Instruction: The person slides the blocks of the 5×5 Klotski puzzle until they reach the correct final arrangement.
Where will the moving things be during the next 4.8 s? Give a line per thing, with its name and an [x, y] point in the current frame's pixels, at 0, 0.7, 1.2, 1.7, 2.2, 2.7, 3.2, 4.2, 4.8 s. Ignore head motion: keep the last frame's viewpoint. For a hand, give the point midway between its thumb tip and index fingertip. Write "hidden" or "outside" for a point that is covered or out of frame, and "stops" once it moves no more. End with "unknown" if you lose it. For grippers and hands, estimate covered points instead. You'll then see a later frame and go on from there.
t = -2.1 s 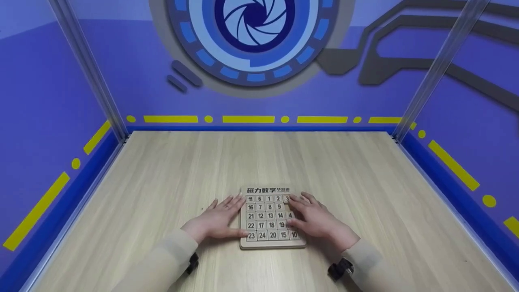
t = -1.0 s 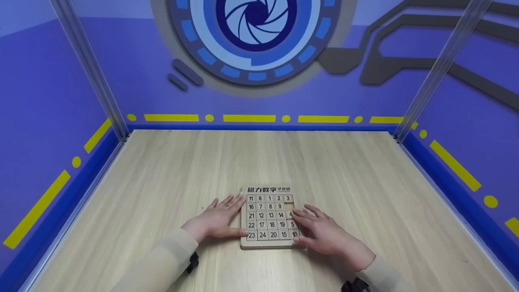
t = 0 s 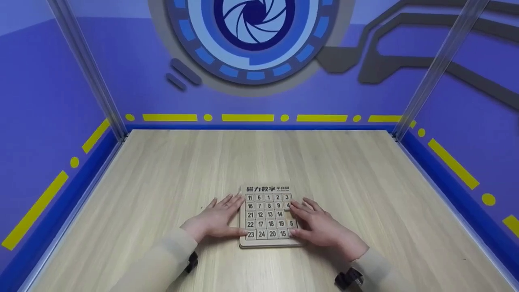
right hand: [293, 221] [297, 238] [296, 233] [294, 228] [297, 237] [298, 249] [296, 241] [289, 251] [295, 251]

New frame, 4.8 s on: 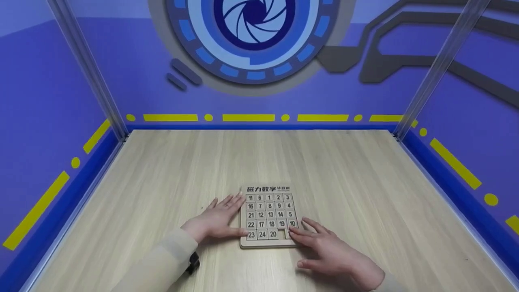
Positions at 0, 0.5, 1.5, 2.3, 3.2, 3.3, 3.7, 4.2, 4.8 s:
wooden number tile 24: [262, 234] [262, 234] [262, 234] [262, 234] [263, 235] [265, 235] [273, 235] [273, 235] hidden
right hand: [296, 251] [301, 250] [284, 253] [292, 252] [274, 253] [275, 254] [282, 252] [278, 252] [261, 254]

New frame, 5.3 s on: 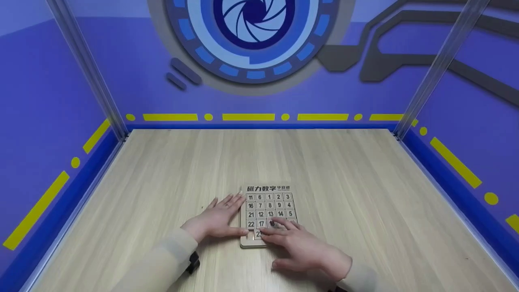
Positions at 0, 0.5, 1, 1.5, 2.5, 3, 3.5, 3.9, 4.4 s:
wooden number tile 22: [251, 224] [251, 224] [251, 225] [251, 227] [252, 235] stops
right hand: [269, 253] [272, 251] [260, 241] [259, 244] [260, 233] [257, 231] [259, 237] [259, 240] [256, 224]

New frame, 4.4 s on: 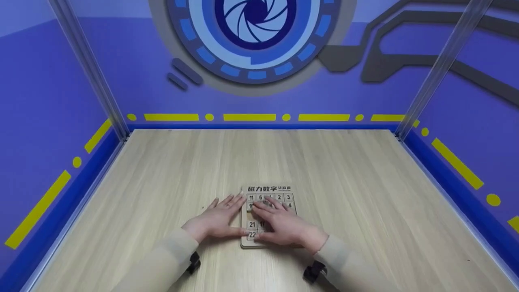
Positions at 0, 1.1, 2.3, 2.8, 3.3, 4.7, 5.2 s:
right hand: [256, 224] [256, 232] [254, 219] [256, 221] [265, 208] [264, 208] [273, 209]

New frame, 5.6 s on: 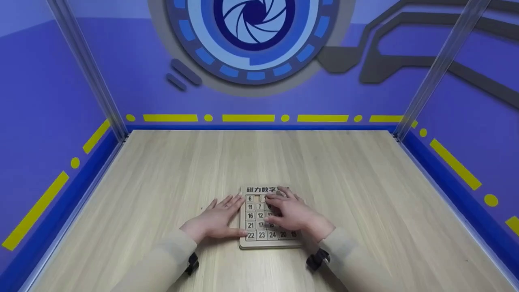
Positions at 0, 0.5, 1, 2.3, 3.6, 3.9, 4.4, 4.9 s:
right hand: [267, 211] [262, 212] [276, 207] [272, 210] [288, 209] [282, 210] [286, 209] [294, 219]

